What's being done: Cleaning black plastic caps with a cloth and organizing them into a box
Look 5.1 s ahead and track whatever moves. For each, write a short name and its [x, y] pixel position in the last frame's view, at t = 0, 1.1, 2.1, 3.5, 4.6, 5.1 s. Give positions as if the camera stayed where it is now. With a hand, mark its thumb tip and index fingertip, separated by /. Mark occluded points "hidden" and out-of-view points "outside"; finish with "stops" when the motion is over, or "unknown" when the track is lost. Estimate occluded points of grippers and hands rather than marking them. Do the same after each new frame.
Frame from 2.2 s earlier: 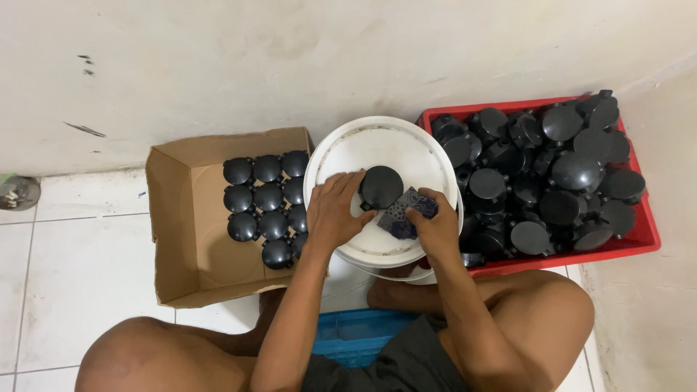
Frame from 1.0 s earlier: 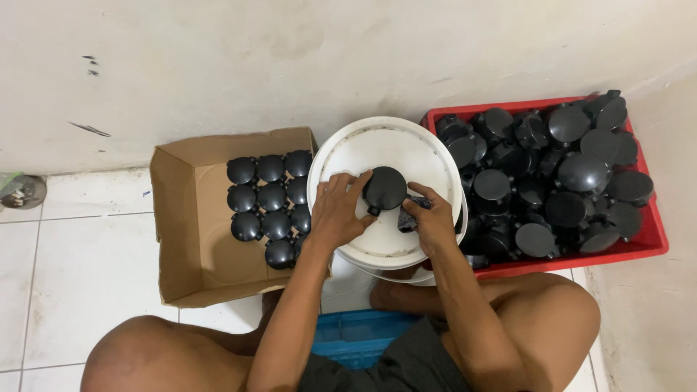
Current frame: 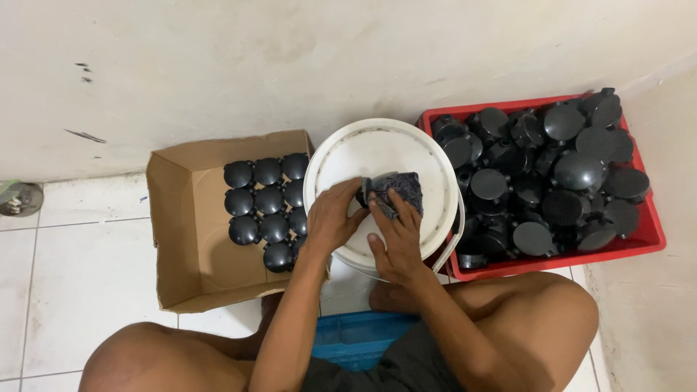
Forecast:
black plastic cap: [372, 193] [364, 196] [360, 201] [367, 202] stops
blue patterned cloth: [399, 191] [382, 187] [389, 174] [388, 203] [383, 210] [386, 211]
right hand: [372, 231]/[369, 200] [374, 214]/[384, 184] [367, 225]/[366, 196] [390, 207]/[390, 204] [379, 222]/[383, 207] [385, 212]/[395, 213]

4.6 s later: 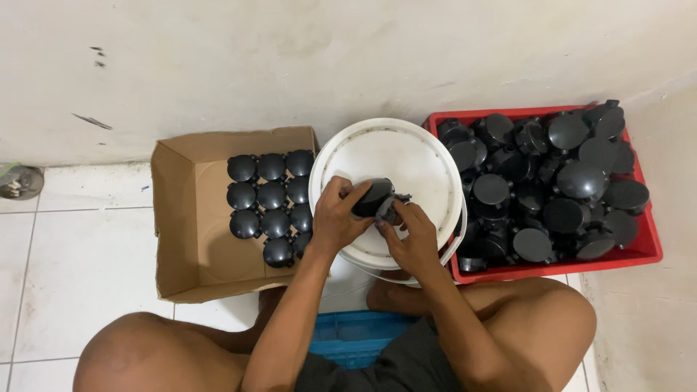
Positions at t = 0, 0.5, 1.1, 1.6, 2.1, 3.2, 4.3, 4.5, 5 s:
black plastic cap: [372, 197] [376, 193] [364, 203] [364, 204] [362, 207] [369, 183] [377, 186] stops
blue patterned cloth: [390, 207] [392, 209] [388, 186] [377, 183] [373, 184] [387, 201] [388, 197] [393, 191] [390, 200]
left hand: [377, 207]/[369, 186] [373, 205]/[377, 180] [370, 202]/[368, 185] [374, 207]/[368, 187] [360, 213]/[362, 193] [369, 197]/[358, 174] [369, 213]/[361, 160] [374, 219]/[359, 155] [373, 214]/[355, 155]
right hand: [386, 220]/[390, 204] [391, 210]/[401, 212] [371, 220]/[371, 195] [364, 220]/[371, 191] [354, 233]/[358, 207] [384, 200]/[372, 197] [366, 237]/[365, 205] [383, 219]/[391, 191] [375, 232]/[382, 199]

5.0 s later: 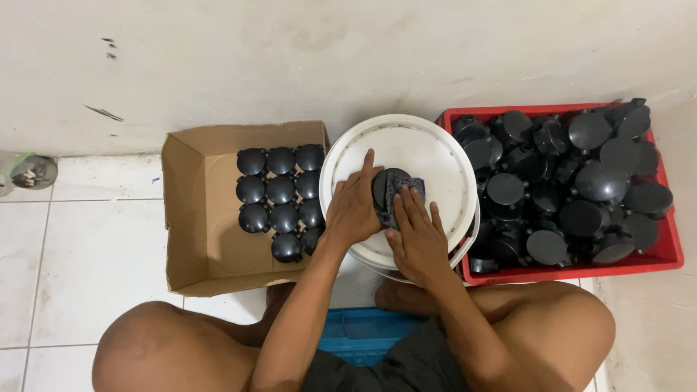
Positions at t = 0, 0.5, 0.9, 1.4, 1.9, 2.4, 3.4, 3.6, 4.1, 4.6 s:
blue patterned cloth: [403, 197] [402, 199] [396, 183] [396, 177] [396, 177] [405, 189] [402, 204] [407, 182] [411, 199] [426, 193]
left hand: [385, 212]/[368, 150] [384, 215]/[368, 151] [378, 215]/[364, 153] [385, 215]/[367, 149] [380, 214]/[367, 152] [380, 213]/[370, 151] [384, 216]/[373, 150] [384, 217]/[376, 151] [376, 214]/[383, 158] [392, 195]/[393, 170]
right hand: [387, 229]/[395, 196] [379, 238]/[386, 202] [368, 224]/[373, 187] [377, 208]/[385, 177] [374, 210]/[385, 176] [383, 222]/[399, 189] [376, 239]/[387, 204] [388, 212]/[404, 182] [395, 231]/[403, 198] [410, 212]/[434, 177]

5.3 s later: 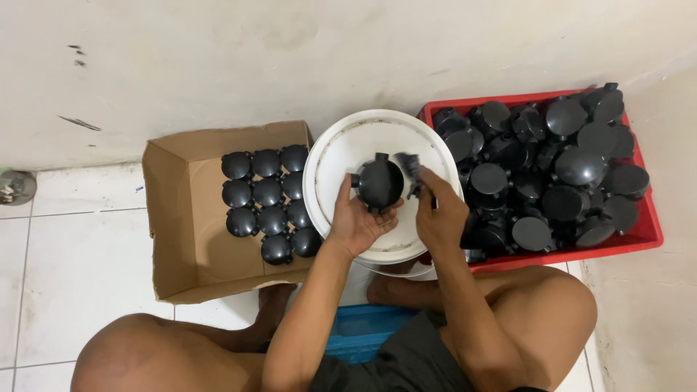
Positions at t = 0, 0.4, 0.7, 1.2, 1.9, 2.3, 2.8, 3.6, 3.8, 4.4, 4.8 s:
black plastic cap: [380, 183] [381, 190] [384, 194] [373, 189] [253, 165] [224, 222] [243, 262] [249, 258] [247, 257] stops
blue patterned cloth: [409, 170] [377, 186] [407, 171] [414, 184] stops
left hand: [346, 173]/[383, 190] [356, 176]/[387, 186] [351, 173]/[390, 203] [351, 187]/[353, 190] [229, 167]/[223, 160] [205, 223]/[204, 218] [228, 265]/[230, 268] [241, 257]/[238, 257] [227, 255]/[218, 244] [231, 235]/[212, 224] [251, 164]/[237, 145]
right hand: [427, 183]/[423, 169] [395, 200]/[385, 187] [425, 191]/[416, 173] [388, 205]/[396, 173] [271, 173]/[279, 160] [234, 229]/[239, 218] [231, 266]/[241, 262] [239, 260]/[255, 251] [256, 266]/[260, 262] [235, 252]/[243, 249] [264, 198]/[260, 191]

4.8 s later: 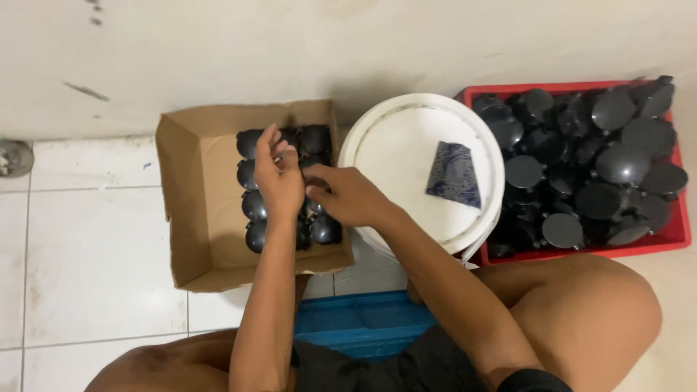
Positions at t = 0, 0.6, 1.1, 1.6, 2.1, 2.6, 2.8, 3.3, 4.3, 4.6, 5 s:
blue patterned cloth: [454, 174] [454, 174] [454, 174] [454, 174] [454, 174] [454, 174] [454, 174] [460, 167] [424, 180] [421, 169] [426, 189]
black plastic cap: [574, 113] [574, 113] [574, 113] [574, 113] [604, 147] [508, 147] [443, 161] [420, 185] [413, 189] [406, 187] [418, 188]
left hand: [287, 149]/[272, 128] [588, 149]/[597, 123] [579, 161]/[572, 145] [579, 150]/[559, 142] [608, 157]/[586, 140] [495, 146]/[499, 113] [430, 160]/[429, 135] [436, 211]/[412, 159] [426, 215]/[403, 149] [423, 204]/[403, 148] [421, 208]/[406, 149]
right hand: [307, 189]/[300, 180] [646, 147]/[637, 129] [581, 175]/[581, 168] [565, 170]/[572, 166] [608, 183]/[612, 156] [576, 176]/[578, 129] [478, 184]/[479, 152] [458, 214]/[458, 185] [434, 202]/[432, 176] [413, 205]/[409, 174] [430, 219]/[432, 188]

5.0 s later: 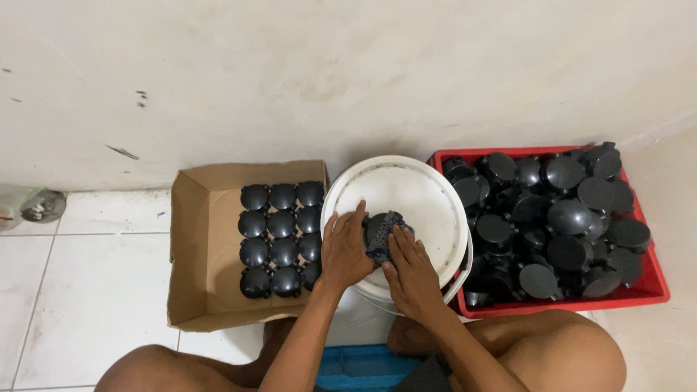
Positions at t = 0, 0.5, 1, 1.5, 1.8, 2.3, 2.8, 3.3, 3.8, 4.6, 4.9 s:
blue patterned cloth: [384, 235] [386, 229] [379, 216] [378, 225] [375, 223] [386, 226] [382, 218] [391, 226] [407, 246] [410, 265] [405, 260]
right hand: [384, 262]/[388, 234] [365, 266]/[367, 236] [369, 245]/[366, 219] [380, 240]/[382, 216] [368, 223]/[367, 213] [373, 256]/[369, 230] [388, 227]/[387, 206] [387, 237]/[400, 211] [402, 252]/[408, 231] [398, 253]/[393, 242] [396, 244]/[396, 258]

